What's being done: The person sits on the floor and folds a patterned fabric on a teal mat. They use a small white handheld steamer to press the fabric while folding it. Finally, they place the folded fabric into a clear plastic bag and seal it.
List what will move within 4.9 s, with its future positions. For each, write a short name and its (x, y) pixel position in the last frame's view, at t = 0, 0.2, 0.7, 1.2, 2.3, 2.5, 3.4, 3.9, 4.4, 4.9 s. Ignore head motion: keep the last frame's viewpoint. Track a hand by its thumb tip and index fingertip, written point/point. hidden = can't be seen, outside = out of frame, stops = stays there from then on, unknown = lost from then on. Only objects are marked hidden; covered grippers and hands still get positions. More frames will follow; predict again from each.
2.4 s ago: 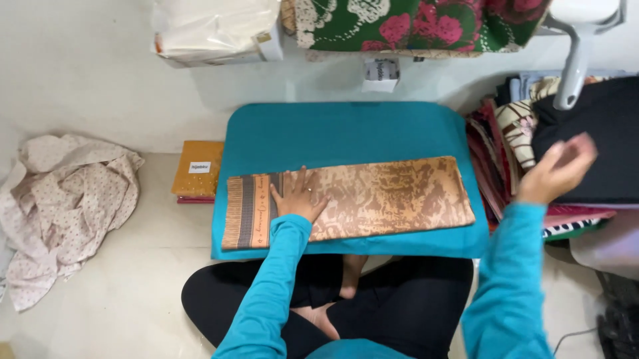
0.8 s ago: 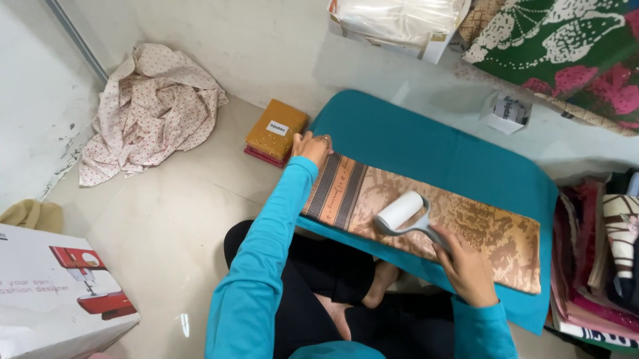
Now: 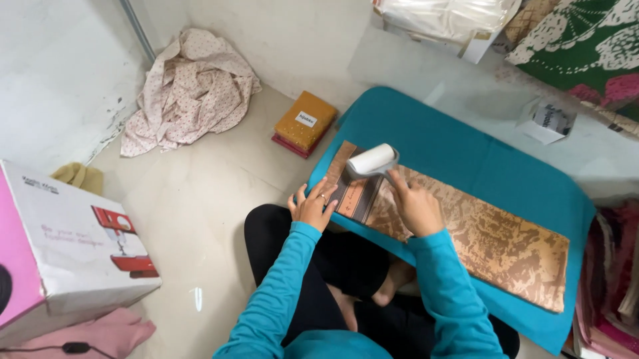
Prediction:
white lint roller with grey handle: (374, 165) (398, 201) (379, 182) (409, 216) (465, 190) (465, 188) (502, 220) (539, 225) (556, 285) (580, 233)
left hand: (335, 201)/(336, 187) (335, 200)/(336, 186) (332, 195)/(335, 183) (383, 165)/(382, 154) (421, 201)/(421, 178) (419, 202)/(421, 178) (421, 210)/(420, 180) (421, 209)/(420, 179) stops
right hand: (395, 191)/(391, 172) (421, 232)/(414, 211) (403, 205)/(392, 187) (422, 251)/(421, 228) (458, 224)/(466, 204) (456, 223)/(465, 204) (489, 252)/(498, 233) (523, 254)/(534, 237) (533, 324)/(550, 308) (557, 263)/(577, 245)

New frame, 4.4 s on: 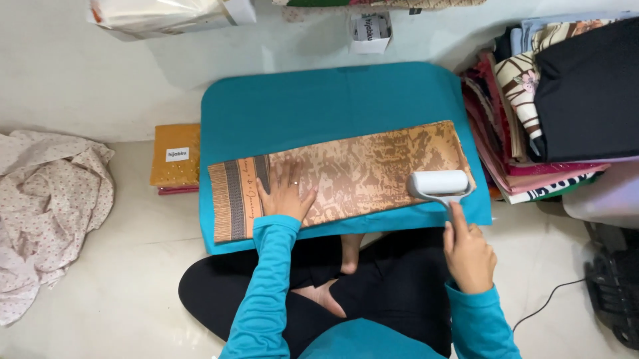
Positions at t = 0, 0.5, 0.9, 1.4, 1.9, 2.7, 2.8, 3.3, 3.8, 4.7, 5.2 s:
white lint roller with grey handle: (441, 186) (439, 129) (457, 188) (316, 202) (426, 194) (238, 225) (250, 220) (389, 202) (286, 173) (410, 187) (444, 136)
left hand: (315, 188)/(299, 162) (313, 185)/(297, 159) (318, 192)/(300, 165) (280, 207)/(258, 182) (277, 212)/(255, 186) (215, 233)/(210, 210) (221, 215)/(214, 197) (283, 190)/(265, 165) (272, 173)/(268, 155) (295, 182)/(279, 157) (294, 182)/(278, 155)
right hand: (448, 226)/(453, 203) (441, 160)/(446, 137) (479, 231)/(477, 204) (363, 217)/(339, 202) (479, 213)/(452, 193) (281, 207)/(257, 215) (292, 207)/(270, 211) (437, 216)/(417, 203) (319, 199)/(298, 182) (423, 226)/(420, 198) (445, 169)/(449, 146)

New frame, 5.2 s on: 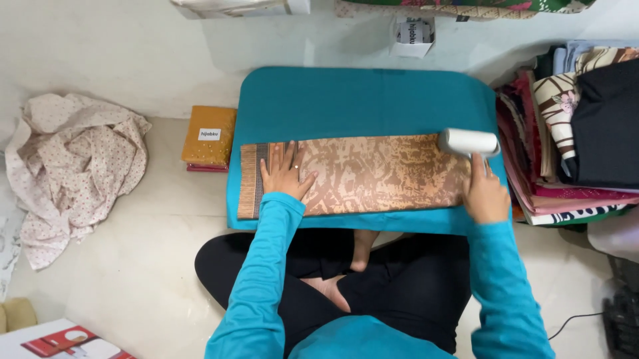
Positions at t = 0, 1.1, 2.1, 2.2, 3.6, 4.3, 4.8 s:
brown and gold patterned scarf: (359, 176) (359, 176) (374, 182) (372, 183) (369, 160) (357, 159) (357, 159)
white lint roller with grey handle: (471, 146) hidden hidden hidden hidden hidden (383, 130)
left hand: (316, 174)/(304, 146) (314, 173)/(298, 145) (265, 146)/(266, 154) (259, 160)/(263, 159) (253, 198)/(254, 195) (360, 193)/(350, 183) (344, 182)/(340, 178)
right hand: (468, 180)/(474, 156) outside (465, 159)/(461, 141) (470, 162)/(470, 148) (513, 192)/(504, 185) unknown

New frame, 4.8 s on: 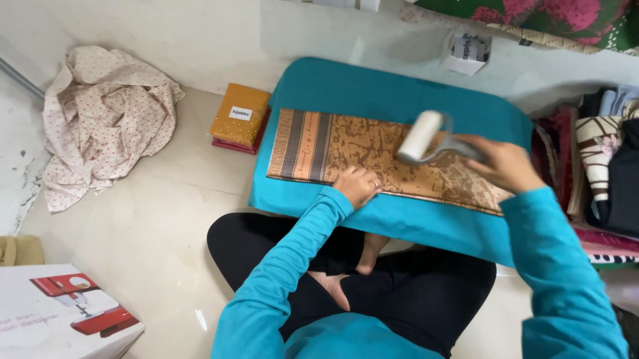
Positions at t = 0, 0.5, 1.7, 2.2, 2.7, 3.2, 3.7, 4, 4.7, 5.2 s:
white lint roller with grey handle: (427, 140) (455, 172) (326, 167) (403, 164) (316, 130) (393, 169) (391, 130) (414, 185) (457, 190) (498, 145)
left hand: (377, 182)/(373, 178) (353, 162)/(340, 134) (287, 167)/(288, 147) (296, 169)/(295, 149) (292, 169)/(287, 149) (343, 151)/(337, 134) (357, 155)/(347, 131) (359, 159)/(347, 129) stops
right hand: (467, 164)/(463, 135) (499, 188)/(491, 168) (362, 168)/(346, 156) (439, 173)/(428, 155) (343, 142)/(336, 125) (417, 195)/(412, 173) (400, 156)/(402, 140) (426, 214)/(429, 192) (464, 219)/(470, 201) (498, 171)/(507, 157)

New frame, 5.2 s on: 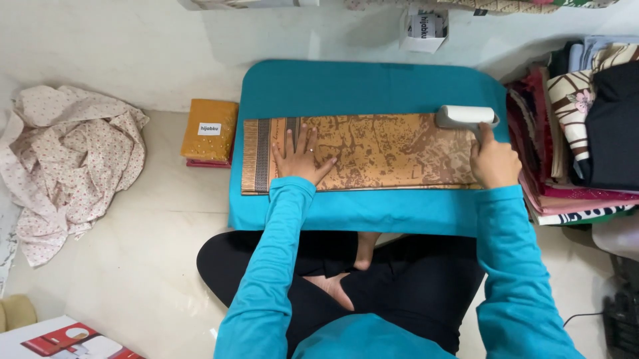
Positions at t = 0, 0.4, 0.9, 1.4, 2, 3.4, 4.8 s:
white lint roller with grey handle: (469, 119) (481, 189) (477, 161) (472, 126) (482, 181) (310, 153) (637, 70)
left hand: (335, 159)/(315, 128) (335, 161)/(313, 129) (335, 162)/(312, 130) (335, 162)/(314, 130) (332, 163)/(310, 130) (295, 143)/(288, 123) (343, 174)/(327, 143)
right hand: (473, 146)/(481, 129) (488, 222)/(499, 198) (483, 196)/(493, 171) (475, 154)/(483, 137) (496, 217)/(502, 191) (347, 157)/(328, 149) (617, 70)/(610, 80)

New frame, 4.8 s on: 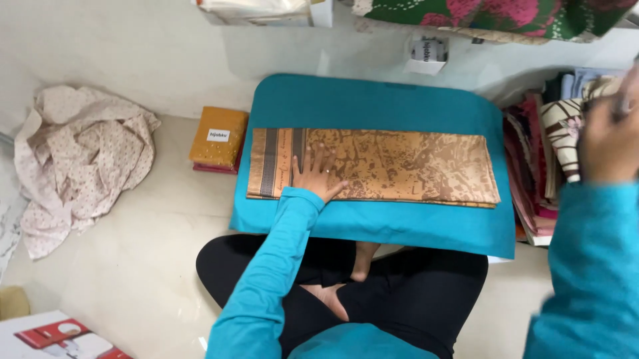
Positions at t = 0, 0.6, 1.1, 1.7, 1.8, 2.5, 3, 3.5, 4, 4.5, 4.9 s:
brown and gold patterned scarf: (372, 166) (377, 164) (374, 162) (328, 168) (327, 170) (331, 147) (322, 161) (321, 168) (323, 168) (317, 170) (316, 167)
left hand: (346, 184)/(333, 153) (264, 184)/(273, 174) (284, 196)/(291, 174) (298, 160)/(300, 153) (311, 161)/(308, 151) (301, 110)/(298, 98) (281, 143)/(276, 125) (270, 146)/(272, 135) (277, 159)/(266, 145) (304, 194)/(302, 187) (293, 192)/(290, 206)
right hand: (609, 99)/(602, 108) (486, 200)/(476, 189) (495, 174)/(496, 167) (331, 198)/(308, 169) (335, 202)/(321, 165) (373, 185)/(376, 164) (355, 137)/(352, 130) (339, 126)/(346, 133) (347, 135)/(358, 139) (312, 149)/(306, 132) (292, 142)/(296, 135)

